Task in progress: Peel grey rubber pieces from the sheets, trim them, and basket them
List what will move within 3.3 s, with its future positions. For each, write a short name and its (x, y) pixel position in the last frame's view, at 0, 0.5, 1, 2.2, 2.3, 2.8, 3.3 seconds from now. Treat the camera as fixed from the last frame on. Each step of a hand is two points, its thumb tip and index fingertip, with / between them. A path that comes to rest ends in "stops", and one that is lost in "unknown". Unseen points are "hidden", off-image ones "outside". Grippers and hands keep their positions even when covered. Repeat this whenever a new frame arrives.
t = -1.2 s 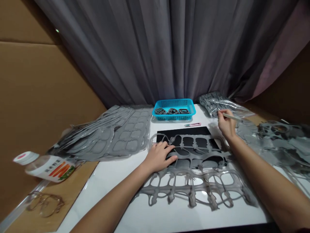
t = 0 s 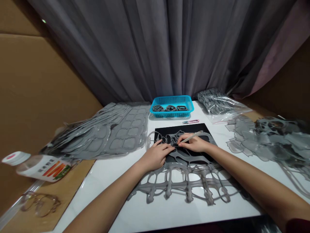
pen-shaped trimming tool: (192, 136) (195, 134) (192, 138) (203, 131) (203, 132) (204, 134) (207, 130)
small grey rubber piece: (176, 138) (179, 138) (179, 131) hidden hidden hidden hidden
left hand: (163, 155)/(175, 150) (166, 153)/(177, 148) (165, 152)/(177, 147) (187, 154)/(187, 144) (187, 155)/(187, 144) (187, 154)/(186, 145) (190, 155)/(188, 144)
right hand: (179, 145)/(178, 146) (184, 143)/(185, 144) (183, 134)/(181, 131) (190, 140)/(189, 141) (189, 140)/(189, 141) (190, 141)/(191, 143) (193, 138)/(193, 139)

